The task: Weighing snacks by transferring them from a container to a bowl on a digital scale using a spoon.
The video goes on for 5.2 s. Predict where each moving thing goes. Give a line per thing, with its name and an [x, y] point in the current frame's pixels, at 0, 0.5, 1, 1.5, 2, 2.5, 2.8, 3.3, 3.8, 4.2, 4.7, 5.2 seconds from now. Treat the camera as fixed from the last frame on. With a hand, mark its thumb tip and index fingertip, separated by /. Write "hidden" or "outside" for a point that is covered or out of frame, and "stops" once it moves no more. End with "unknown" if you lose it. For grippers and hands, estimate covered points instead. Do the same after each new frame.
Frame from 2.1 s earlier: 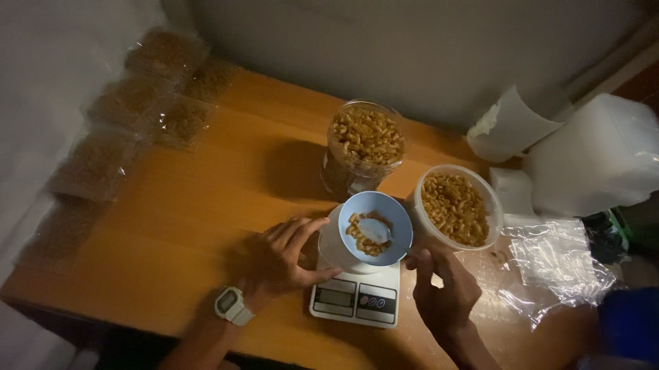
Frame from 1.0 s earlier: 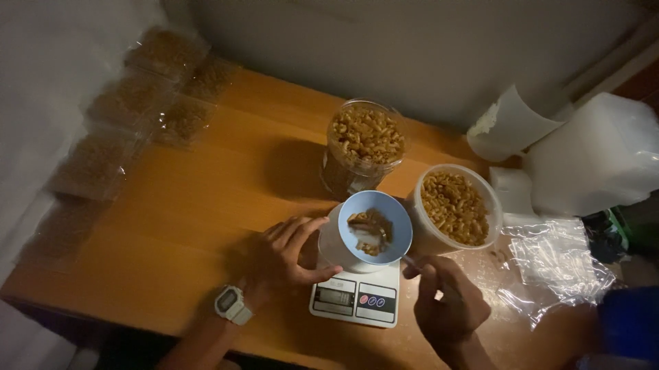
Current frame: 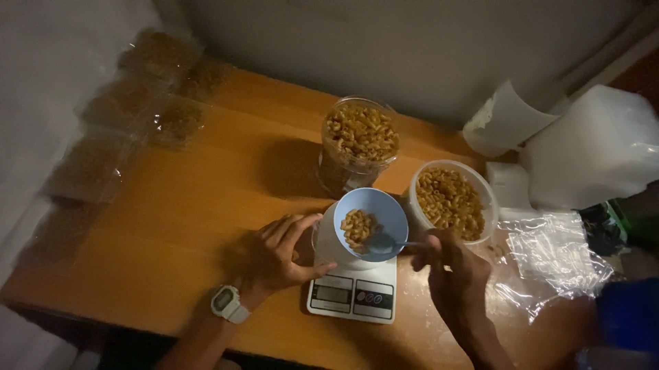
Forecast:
metal spoon: [402, 245] [413, 227] [389, 239] [388, 241] [381, 240] [390, 238] [383, 245] [392, 239] [384, 244] [384, 246] [382, 242] [391, 241]
right hand: [432, 239]/[426, 242] [442, 238]/[430, 238] [410, 243]/[401, 250] [418, 247]/[396, 252] [401, 249]/[392, 252] [416, 246]/[409, 247] [406, 249]/[399, 255] [424, 246]/[412, 249] [408, 248]/[399, 257] [412, 254]/[396, 257] [405, 249]/[397, 258] [420, 251]/[404, 249]

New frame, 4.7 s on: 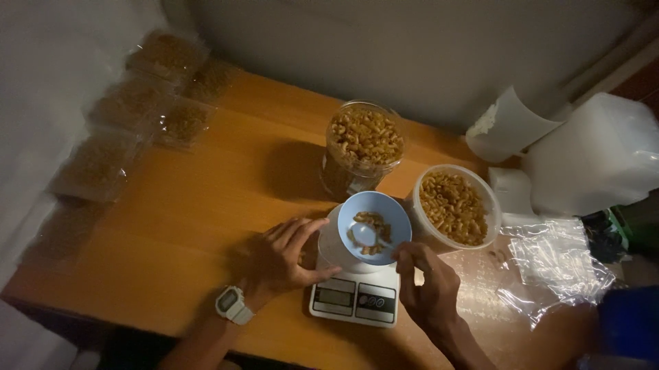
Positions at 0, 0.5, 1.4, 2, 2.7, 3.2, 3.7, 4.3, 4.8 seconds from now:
metal spoon: [386, 245] [394, 244] [395, 241] [390, 238] [399, 235] [401, 238] [390, 250] [393, 245] [390, 250]
right hand: [409, 252]/[401, 262] [424, 254]/[408, 252] [426, 250]/[410, 252] [414, 250]/[404, 252] [432, 249]/[419, 249] [435, 248]/[427, 252] [412, 258]/[404, 260] [419, 253]/[410, 258] [424, 257]/[405, 259]

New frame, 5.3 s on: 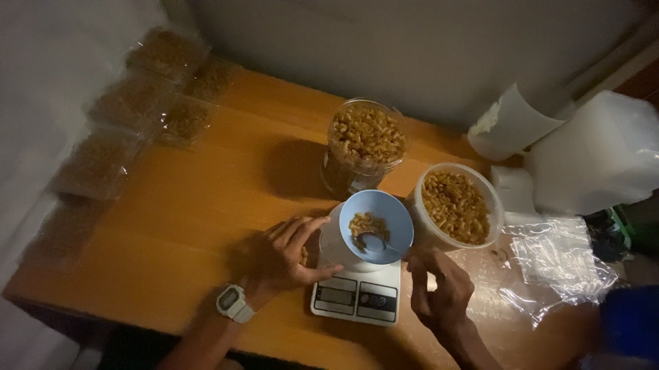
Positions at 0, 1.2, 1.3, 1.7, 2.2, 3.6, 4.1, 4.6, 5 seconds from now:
right hand: [419, 256]/[412, 264] [421, 262]/[408, 262] [433, 261]/[411, 264] [412, 258]/[405, 262] [426, 253]/[415, 258] [420, 254]/[418, 259] [417, 260]/[405, 261] [421, 258]/[416, 265] [427, 259]/[407, 263]

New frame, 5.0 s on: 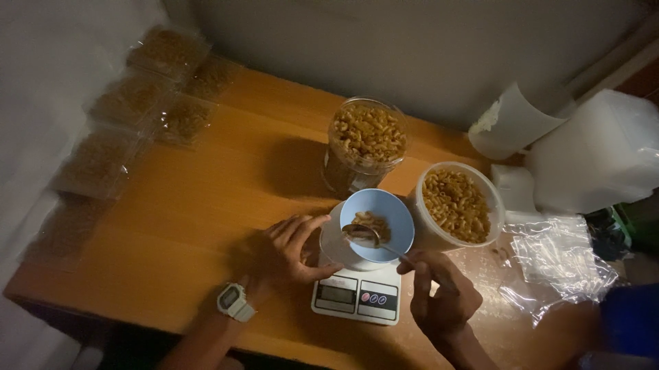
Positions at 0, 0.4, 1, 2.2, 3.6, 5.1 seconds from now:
metal spoon: [391, 251] [394, 243] [396, 243] [391, 255] [400, 243] [413, 237]
right hand: [428, 257]/[408, 262] [417, 251]/[411, 252] [424, 251]/[411, 252] [419, 264]/[407, 261] [434, 252]/[418, 261] [442, 248]/[431, 254]

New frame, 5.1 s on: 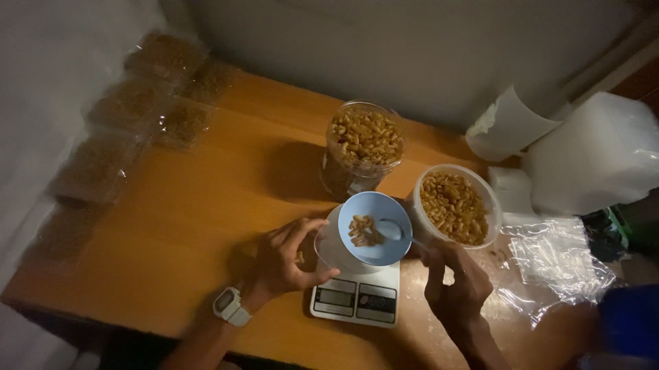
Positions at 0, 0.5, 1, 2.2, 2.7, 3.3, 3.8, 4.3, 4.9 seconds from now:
metal spoon: [411, 239] [400, 252] [395, 249] [393, 244] [390, 258] [399, 245] [390, 256] [394, 264] [390, 253]
right hand: [440, 250]/[428, 256] [428, 260]/[421, 268] [429, 255]/[413, 265] [419, 256]/[408, 262] [422, 263]/[403, 265] [426, 252]/[416, 260] [415, 261]/[404, 262] [421, 264]/[408, 265] [426, 260]/[407, 264]

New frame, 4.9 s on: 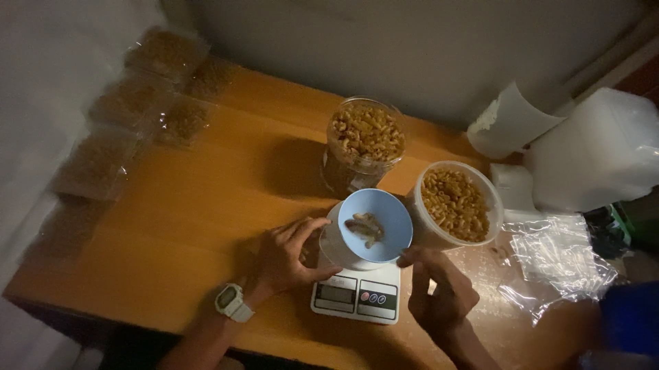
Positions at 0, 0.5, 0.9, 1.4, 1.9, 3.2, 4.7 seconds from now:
metal spoon: [391, 250] [385, 254] [405, 244] [399, 246] [405, 244] [398, 243] [434, 236]
right hand: [428, 258]/[409, 261] [414, 263]/[401, 261] [433, 254]/[424, 264] [436, 252]/[420, 259] [436, 249]/[428, 249] [435, 249]/[425, 250] [489, 249]/[459, 260]

